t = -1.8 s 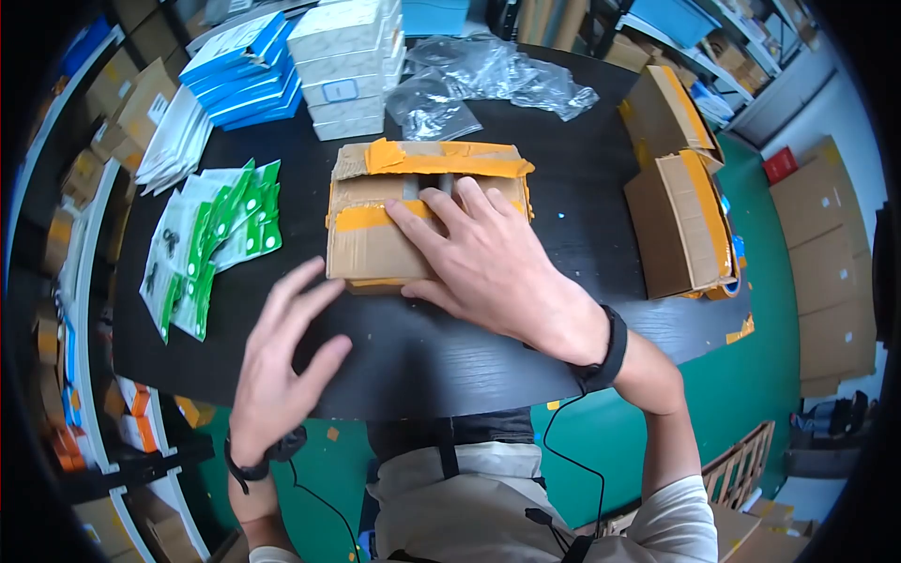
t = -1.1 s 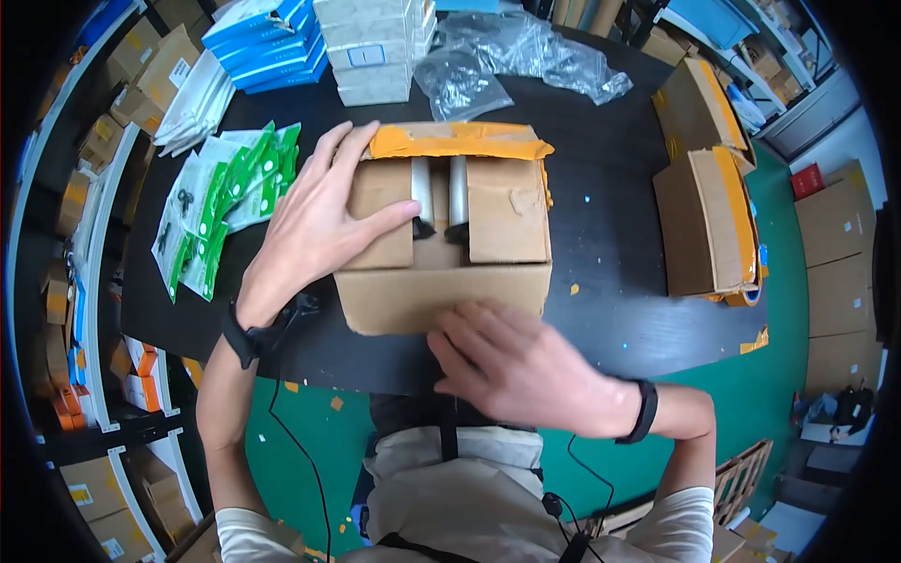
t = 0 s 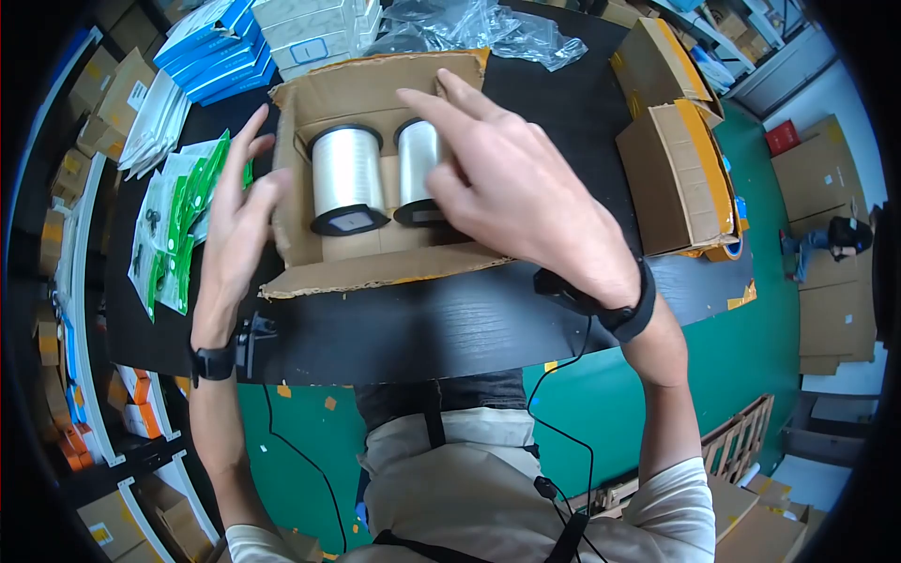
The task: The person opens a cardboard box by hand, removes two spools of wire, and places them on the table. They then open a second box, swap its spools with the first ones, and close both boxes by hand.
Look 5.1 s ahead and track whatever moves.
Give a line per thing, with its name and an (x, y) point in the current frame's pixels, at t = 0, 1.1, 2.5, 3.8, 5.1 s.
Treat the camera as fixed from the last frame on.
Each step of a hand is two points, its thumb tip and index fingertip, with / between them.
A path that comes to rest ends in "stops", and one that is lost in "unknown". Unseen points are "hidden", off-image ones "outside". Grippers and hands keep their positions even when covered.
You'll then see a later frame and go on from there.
cardboard box with orange tape: (394, 180) (398, 192) (400, 187) (366, 196) (372, 148)
black spool of silvery wire: (348, 177) (348, 177) (352, 179) (340, 182) (458, 256)
black spool of silvery wire: (421, 173) (421, 173) (443, 210) (399, 198) (536, 232)
left hand: (282, 180)/(255, 111) (366, 307)/(323, 159) (371, 318)/(355, 189) (383, 313)/(290, 173) (345, 236)/(300, 116)
right hand: (456, 163)/(422, 94) (439, 114)/(439, 82) (351, 177)/(376, 142) (407, 194)/(388, 175) (526, 285)/(492, 270)

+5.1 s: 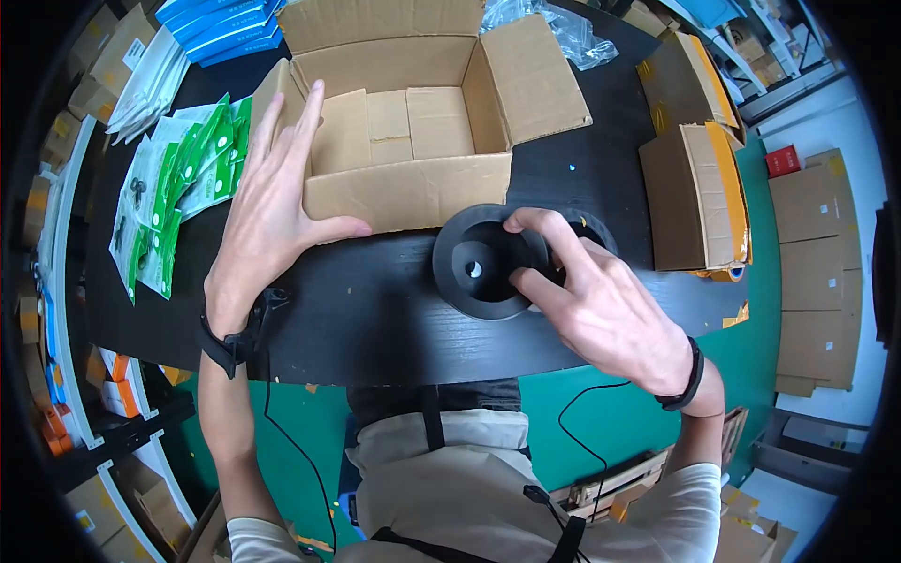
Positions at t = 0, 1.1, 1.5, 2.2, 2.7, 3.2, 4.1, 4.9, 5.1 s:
cardboard box with orange tape: (401, 129) (418, 141) (423, 137) (406, 193) (402, 178) (398, 177) (396, 209) (434, 164) (437, 170)
black spool of silvery wire: (489, 262) (483, 270) (475, 274) (486, 114) (414, 163) (419, 158) (406, 169) stops
black spool of silvery wire: (577, 246) (574, 254) (569, 260) (588, 250) (478, 173) (454, 154) stops
left hand: (358, 225)/(322, 83) (365, 233)/(324, 191) (375, 231)/(337, 185) (399, 298)/(355, 196) (392, 312)/(318, 179) (388, 316)/(341, 237) (320, 357)/(251, 247) (350, 272)/(317, 195) (348, 226)/(300, 142)
right hand: (558, 299)/(527, 281) (566, 323)/(542, 280) (513, 329)/(504, 277) (539, 254)/(624, 110) (390, 146)/(427, 113) (396, 118)/(415, 91) (601, 235)/(614, 170) (552, 255)/(536, 166) (525, 209)/(563, 103)

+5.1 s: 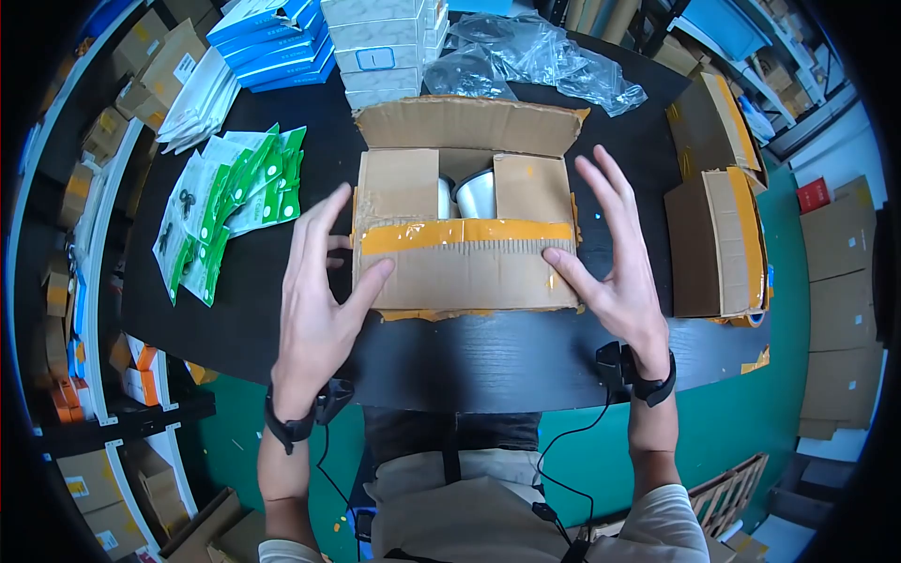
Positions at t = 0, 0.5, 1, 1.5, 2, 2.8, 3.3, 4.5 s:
cardboard box with orange tape: (466, 222) (469, 229) (466, 227) (461, 275) (519, 317) (775, 254) (763, 192) (734, 153)
left hand: (386, 266)/(347, 188) (387, 265)/(359, 184) (379, 254)/(378, 201) (369, 272)/(384, 222) (403, 327)/(407, 247) (515, 375)/(533, 352) (499, 371)/(513, 367) (493, 372)/(505, 361)
right hand: (543, 260)/(582, 162) (541, 260)/(534, 173) (540, 269)/(534, 196) (514, 412)/(547, 280) (546, 472)/(620, 371) (760, 312)/(810, 293) (760, 244)/(806, 231) (756, 201)/(798, 195)

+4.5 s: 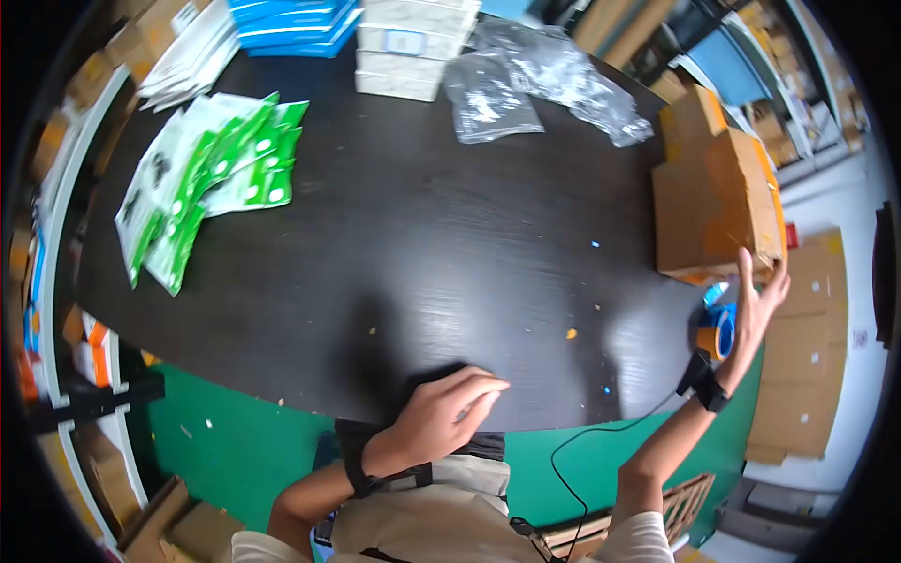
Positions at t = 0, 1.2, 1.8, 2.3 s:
left hand: (489, 393)/(502, 383) (494, 393)/(504, 381) (217, 177)/(224, 138) (226, 64)/(210, 21)
right hand: (746, 252)/(783, 251) (588, 215)/(578, 212) stops

